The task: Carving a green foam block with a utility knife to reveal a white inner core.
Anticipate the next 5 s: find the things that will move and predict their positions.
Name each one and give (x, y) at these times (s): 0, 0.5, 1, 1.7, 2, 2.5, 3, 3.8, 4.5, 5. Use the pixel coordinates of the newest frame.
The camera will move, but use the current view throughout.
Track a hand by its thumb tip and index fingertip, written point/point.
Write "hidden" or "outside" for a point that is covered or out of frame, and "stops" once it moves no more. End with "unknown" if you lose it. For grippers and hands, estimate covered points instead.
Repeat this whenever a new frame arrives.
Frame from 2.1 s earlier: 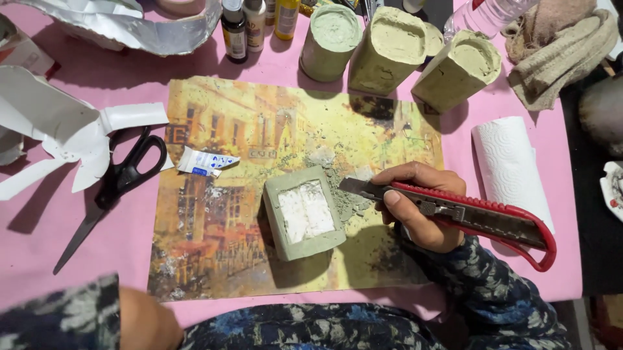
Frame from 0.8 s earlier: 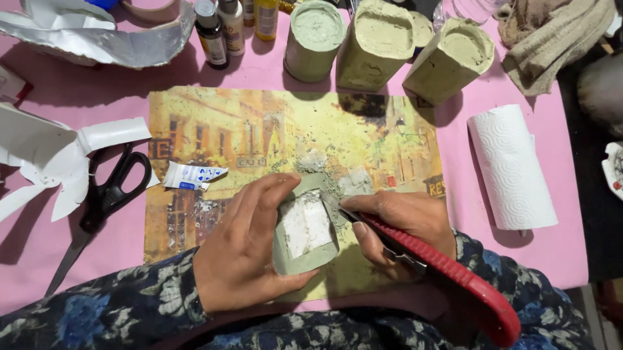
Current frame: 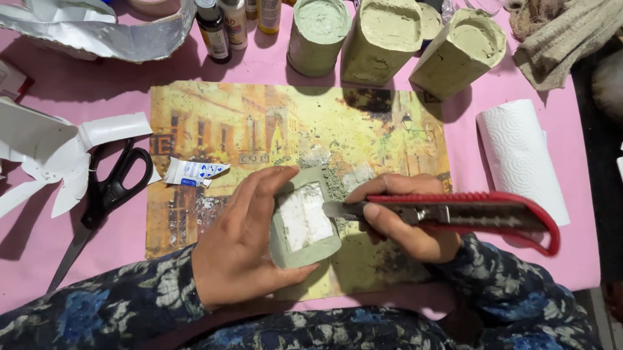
red utility knife: (448, 214) (419, 216) (442, 242) (477, 230) (472, 230) (462, 235) (448, 210) (391, 247) (496, 183) (479, 209)
left hand: (312, 268)/(292, 170) (312, 256)/(289, 158) (319, 269)/(296, 173) (289, 265)/(318, 153) (318, 258)/(294, 172) (312, 256)/(286, 179) (312, 257)/(285, 179) (316, 255)/(286, 182) (294, 213)/(314, 194) (286, 169)/(290, 157)
right hand: (371, 210)/(353, 201) (341, 206)/(328, 199) (356, 220)/(346, 207) (391, 212)/(380, 199) (388, 209)/(380, 196) (382, 211)/(374, 197) (370, 198)/(359, 194) (318, 217)/(324, 207) (408, 185)/(394, 180) (390, 199)/(378, 187)

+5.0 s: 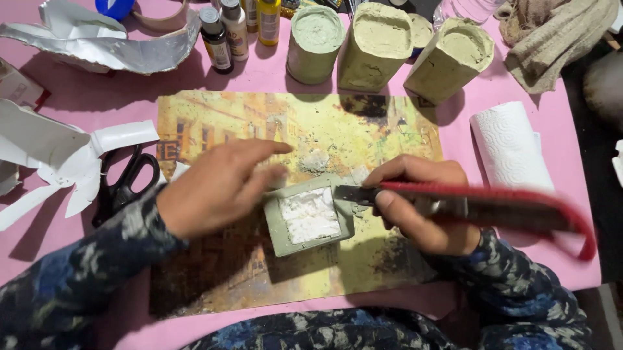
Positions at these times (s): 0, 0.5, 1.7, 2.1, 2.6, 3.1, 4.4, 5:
red utility knife: (469, 207) (465, 254) (358, 299) (470, 214) (455, 189) (448, 218) (455, 240) (449, 204)
green block with white core: (309, 215) (316, 220) (313, 221) (312, 218) (307, 232) stops
left hand: (282, 172)/(285, 161) (308, 261)/(303, 183) (307, 263)/(298, 184) (315, 264)/(302, 181) (290, 271)/(306, 195) (290, 269)/(303, 191) (291, 271)/(314, 207) (290, 265)/(306, 215)
right hand: (382, 199)/(371, 187) (374, 216)/(366, 205) (329, 268)/(325, 237) (379, 202)/(371, 188) (380, 204)/(365, 192) (356, 221)/(351, 204) (359, 223)/(356, 210) (364, 203)/(355, 194)

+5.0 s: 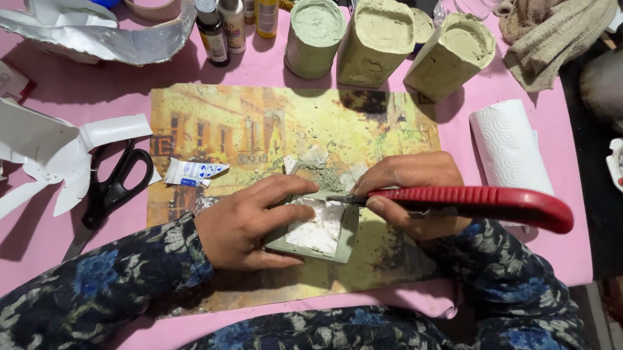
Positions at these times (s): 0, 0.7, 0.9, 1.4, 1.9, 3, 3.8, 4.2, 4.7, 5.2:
red utility knife: (458, 202) (447, 238) (446, 245) (443, 222) (431, 219) (459, 244) (444, 218) (438, 231) (435, 242) (440, 239)
left hand: (294, 262)/(312, 212) (324, 264)/(327, 189) (314, 214)/(321, 195) (303, 270)/(299, 179) (310, 267)/(297, 173) (312, 262)/(310, 199) stops
right hand: (371, 200)/(362, 191) (356, 236)/(352, 215) (356, 232)/(353, 208) (353, 217)/(351, 199) (346, 214)/(342, 198) (357, 215)/(355, 200) (356, 213)/(352, 197) (347, 215)/(345, 201) (345, 213)/(343, 201) (352, 214)/(348, 202)

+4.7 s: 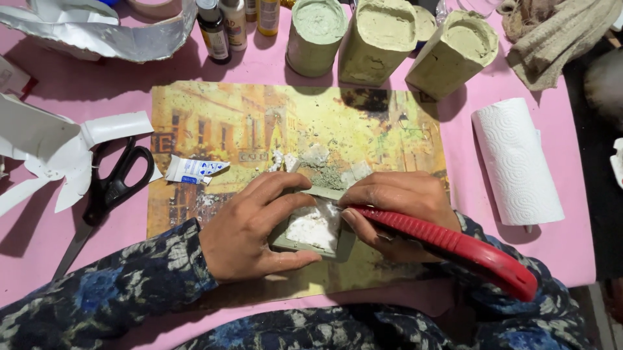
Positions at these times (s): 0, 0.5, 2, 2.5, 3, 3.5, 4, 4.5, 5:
red utility knife: (438, 243) (443, 240) (441, 232) (432, 261) (433, 229) (425, 223) (419, 254) (452, 247) (470, 272)
left hand: (312, 258)/(309, 202) (315, 260)/(311, 204) (297, 265)/(308, 178) (317, 268)/(296, 189) stops
right hand: (348, 213)/(346, 201) (354, 215)/(350, 203) (353, 211)/(349, 197) (353, 220)/(350, 210) (378, 240)/(359, 197) (371, 220)/(360, 201) (349, 243)/(346, 216) (368, 227)/(358, 201) (385, 236)/(378, 211)

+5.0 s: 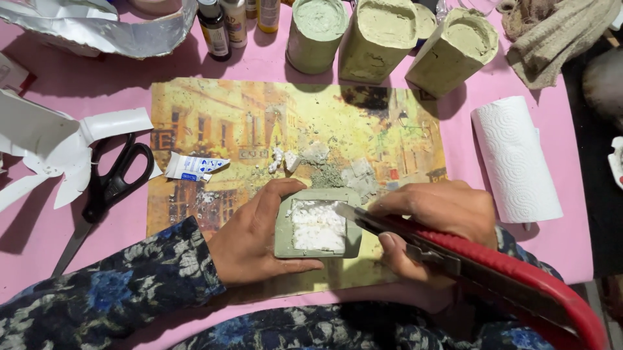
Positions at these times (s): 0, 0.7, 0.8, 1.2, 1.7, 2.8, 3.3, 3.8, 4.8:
red utility knife: (471, 270) (430, 262) (426, 275) (399, 234) (444, 220) (468, 233) (452, 215) (435, 199) (440, 213)
left hand: (317, 268)/(301, 187) (316, 265)/(299, 185) (315, 264)/(299, 184) (312, 262)/(299, 184) (323, 261)/(299, 181) (294, 277)/(319, 153) (315, 285)/(314, 188) (317, 275)/(300, 176) (314, 276)/(300, 177)
right hand: (386, 233)/(379, 209) (352, 232)/(361, 224) (348, 237)/(341, 223) (332, 209)/(340, 204) (369, 204)/(366, 197) (400, 219)/(390, 189) (363, 216)/(361, 189) (362, 223)/(356, 206) (357, 220)/(352, 205)

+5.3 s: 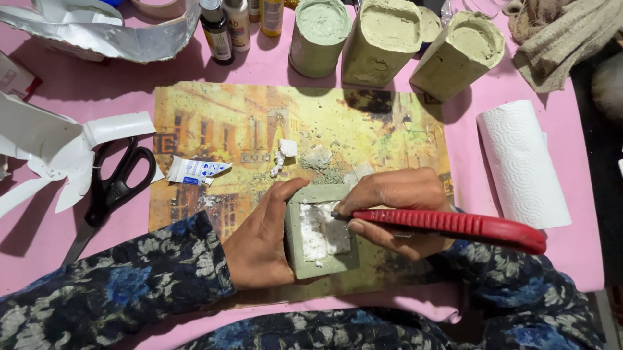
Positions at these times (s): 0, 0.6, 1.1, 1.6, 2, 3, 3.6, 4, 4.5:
red utility knife: (440, 225) (424, 290) (432, 274) (435, 235) (424, 273) (413, 293) (420, 293) (412, 289) (410, 288)
right hand: (352, 222)/(347, 210) (356, 254)/(341, 230) (367, 236)/(368, 224) (358, 224)/(366, 217) (347, 240)/(349, 232) (344, 276)/(339, 226) (350, 280)/(342, 229) (346, 280)/(334, 231) (346, 273)/(335, 228)

